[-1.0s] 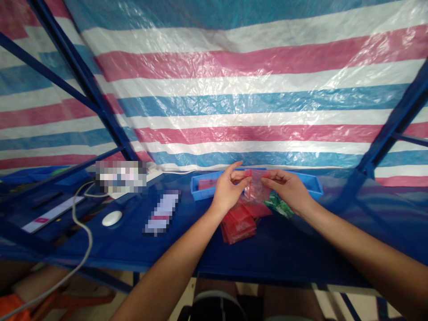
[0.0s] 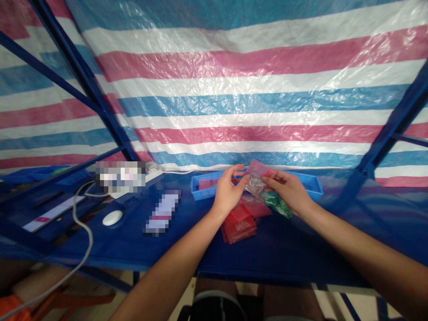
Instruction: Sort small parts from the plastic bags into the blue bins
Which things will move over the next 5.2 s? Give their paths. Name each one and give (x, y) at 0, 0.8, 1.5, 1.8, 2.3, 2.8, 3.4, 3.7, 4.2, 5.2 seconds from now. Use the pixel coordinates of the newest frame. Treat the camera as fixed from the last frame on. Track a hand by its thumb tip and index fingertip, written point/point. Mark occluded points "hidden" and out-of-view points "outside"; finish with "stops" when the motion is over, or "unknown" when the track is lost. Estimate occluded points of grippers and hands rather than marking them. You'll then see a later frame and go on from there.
red zip bag of small parts: (257, 178) (254, 179) (246, 172) (204, 158) (217, 180) (218, 180) (214, 182) (219, 179) (217, 180) (210, 183)
left hand: (251, 176)/(249, 170) (254, 177)/(253, 175) (241, 173)/(241, 168) (207, 164)/(205, 148) (211, 178)/(217, 174) (217, 176)/(219, 166) (205, 167)/(210, 163) (223, 177)/(222, 176) (230, 175)/(222, 188) (248, 175)/(251, 181)
right hand: (262, 178)/(262, 179) (260, 181)/(259, 179) (265, 174)/(263, 174) (264, 174)/(263, 174) (262, 175)/(261, 176) (260, 177)/(259, 179) (259, 177)/(259, 183) (258, 179)/(258, 184) (251, 224)/(242, 204) (250, 206)/(246, 208)

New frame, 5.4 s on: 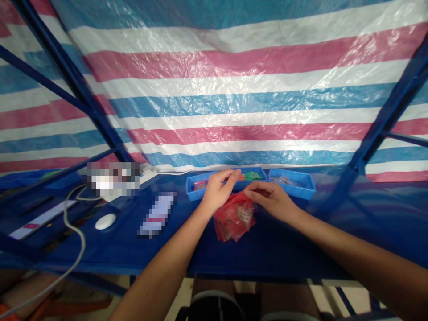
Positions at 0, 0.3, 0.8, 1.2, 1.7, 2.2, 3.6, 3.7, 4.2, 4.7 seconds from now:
red zip bag of small parts: (239, 209) (247, 199) (265, 187) (254, 188) (255, 183) (248, 188) (250, 186) (249, 182) stops
left hand: (240, 173)/(245, 179) (244, 176)/(249, 182) (256, 190)/(261, 181) (252, 189)/(252, 176) (251, 189)/(248, 176) (250, 183)/(247, 171) (251, 183)/(248, 176) (255, 188)/(255, 180) (245, 176)/(247, 176) (253, 186)/(253, 182)
right hand: (247, 193)/(245, 197) (252, 185)/(250, 188) (261, 177)/(262, 172) (268, 169)/(262, 169) (258, 175)/(258, 171) (254, 181)/(253, 177) (258, 175)/(259, 175) (258, 175)/(256, 176) (254, 179)/(256, 171) (261, 172)/(254, 180)

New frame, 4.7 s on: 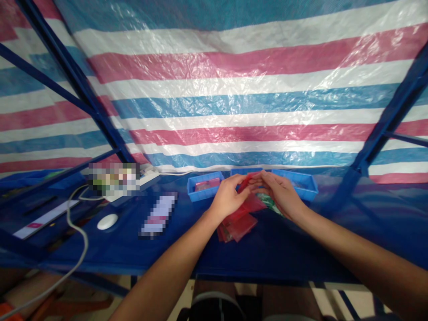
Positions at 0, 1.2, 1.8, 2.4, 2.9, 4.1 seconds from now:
red zip bag of small parts: (248, 185) (249, 174) (252, 174) (226, 172) (211, 181) (206, 184)
left hand: (255, 187)/(255, 183) (252, 183)/(247, 172) (243, 175)/(239, 170) (224, 172)/(226, 168) (207, 181)/(212, 179) (244, 187)/(250, 186)
right hand: (262, 173)/(256, 181) (253, 185)/(254, 179) (262, 175)/(265, 171) (252, 194)/(247, 183) (252, 192)/(247, 183) (255, 190)/(252, 191)

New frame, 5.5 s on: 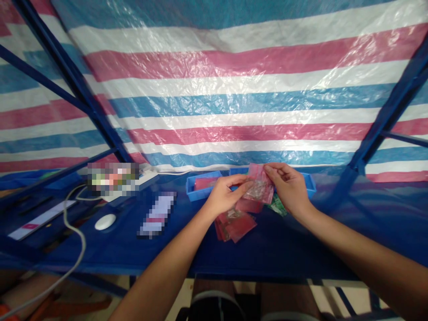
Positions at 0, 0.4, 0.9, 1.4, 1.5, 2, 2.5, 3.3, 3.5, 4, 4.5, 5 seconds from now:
red zip bag of small parts: (259, 182) (254, 172) (263, 168) (265, 167) (265, 167) (258, 172) (246, 179) (248, 177) (247, 177) (250, 180) (247, 180) (245, 190)
red zip bag of small parts: (253, 193) (246, 195) (248, 198) (256, 204) (259, 203) (262, 224) stops
left hand: (254, 186)/(256, 182) (244, 174)/(245, 172) (252, 184)/(251, 183) (265, 215)/(263, 207) (265, 214)/(267, 206) (265, 199)/(263, 185) (245, 176)/(248, 179) (250, 181)/(250, 179) (243, 175)/(244, 179) (246, 178)/(246, 177) (235, 167)/(243, 180) (249, 183)/(247, 187)
right hand: (267, 168)/(265, 168) (258, 177)/(257, 173) (268, 169)/(267, 168) (271, 166)/(270, 166) (271, 166)/(270, 166) (263, 174)/(262, 174) (256, 181)/(257, 170) (250, 188)/(248, 181) (254, 181)/(257, 172) (254, 181)/(254, 179) (253, 184)/(249, 182) (252, 183)/(250, 166)

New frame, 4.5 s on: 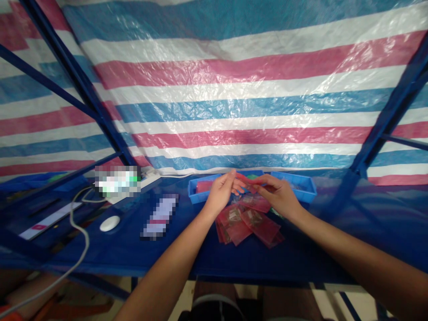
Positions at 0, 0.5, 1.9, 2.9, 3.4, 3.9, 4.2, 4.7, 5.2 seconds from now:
red zip bag of small parts: (247, 183) (246, 192) (252, 178) (208, 168) (203, 164) (207, 172) (216, 181) (217, 184) (211, 185)
red zip bag of small parts: (237, 226) (237, 226) (237, 226) (237, 226) (237, 226) (237, 226) (237, 226) (237, 226) (234, 215)
left hand: (235, 171)/(244, 183) (249, 186)/(247, 190) (246, 182)/(239, 171) (205, 171)/(205, 166) (203, 166)/(189, 155) (202, 169)/(207, 165) (214, 180)/(219, 179) (221, 182)/(222, 186) (224, 176)/(225, 180)
right hand: (254, 187)/(250, 185) (253, 186)/(251, 169) (255, 184)/(257, 181) (254, 188)/(251, 187) (254, 188)/(252, 188) (254, 188)/(252, 189) (254, 188)/(251, 190) (248, 201)/(244, 197) (242, 230)/(237, 230)

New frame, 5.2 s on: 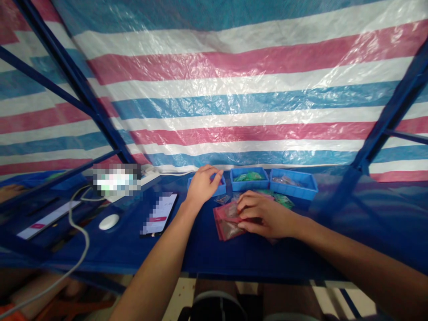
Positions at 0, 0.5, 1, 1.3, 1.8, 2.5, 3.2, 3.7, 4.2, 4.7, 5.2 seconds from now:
red zip bag of small parts: (211, 182) (202, 185) stops
red zip bag of small parts: (234, 213) (249, 192) (248, 185) (248, 186) (246, 184) (248, 178) (248, 179) (250, 178) (253, 175) (252, 184) (251, 190)
left hand: (223, 173)/(224, 178) (247, 189)/(248, 181) (249, 188)/(245, 186) (248, 185)/(248, 184) (244, 181)/(241, 179) (244, 180)/(247, 178) (250, 186)/(253, 182) (245, 178)/(248, 184) (255, 190)/(255, 180) (248, 183)/(252, 181) (251, 186)/(251, 184)
right hand: (242, 228)/(237, 228) (259, 178)/(256, 187) (255, 181)/(255, 181) (253, 182)/(254, 179) (254, 183)/(256, 184) (259, 176)/(260, 170) (255, 181)/(251, 180) (252, 184)/(254, 174) (255, 179)/(254, 180) (255, 181)/(256, 174) (252, 186)/(251, 183)

